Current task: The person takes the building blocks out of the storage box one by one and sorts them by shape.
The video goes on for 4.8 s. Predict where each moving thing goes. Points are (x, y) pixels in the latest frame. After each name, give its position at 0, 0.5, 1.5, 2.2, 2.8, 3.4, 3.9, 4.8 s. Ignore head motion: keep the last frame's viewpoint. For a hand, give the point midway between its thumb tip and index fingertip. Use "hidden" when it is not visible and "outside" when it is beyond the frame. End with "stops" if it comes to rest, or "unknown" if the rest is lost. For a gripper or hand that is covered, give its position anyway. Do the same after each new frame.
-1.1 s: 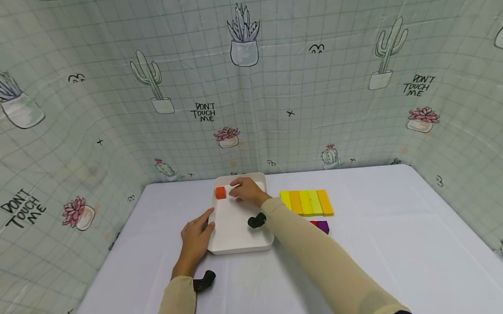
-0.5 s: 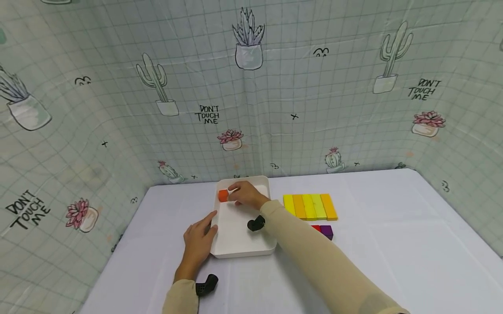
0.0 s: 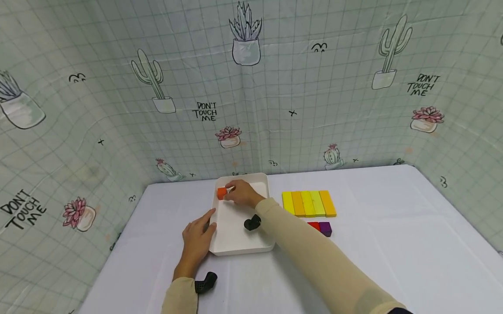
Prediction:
orange cube block: (222, 193) (222, 196) (237, 193) (253, 192) (270, 192) (289, 194) (301, 198) (330, 208)
right hand: (227, 192) (228, 194) (242, 190) (257, 190) (275, 190) (293, 191) (305, 195) (333, 206)

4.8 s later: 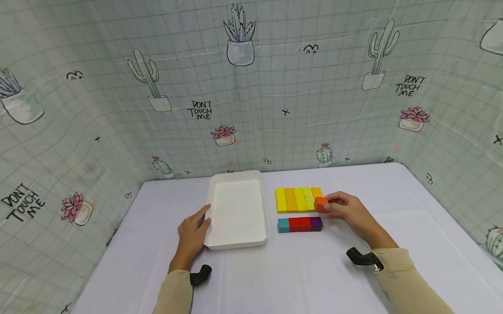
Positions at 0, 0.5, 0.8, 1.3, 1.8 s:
orange cube block: (321, 204) (329, 215) (328, 219) (327, 224) (327, 223)
right hand: (324, 202) (332, 211) (331, 215) (329, 220) (329, 221)

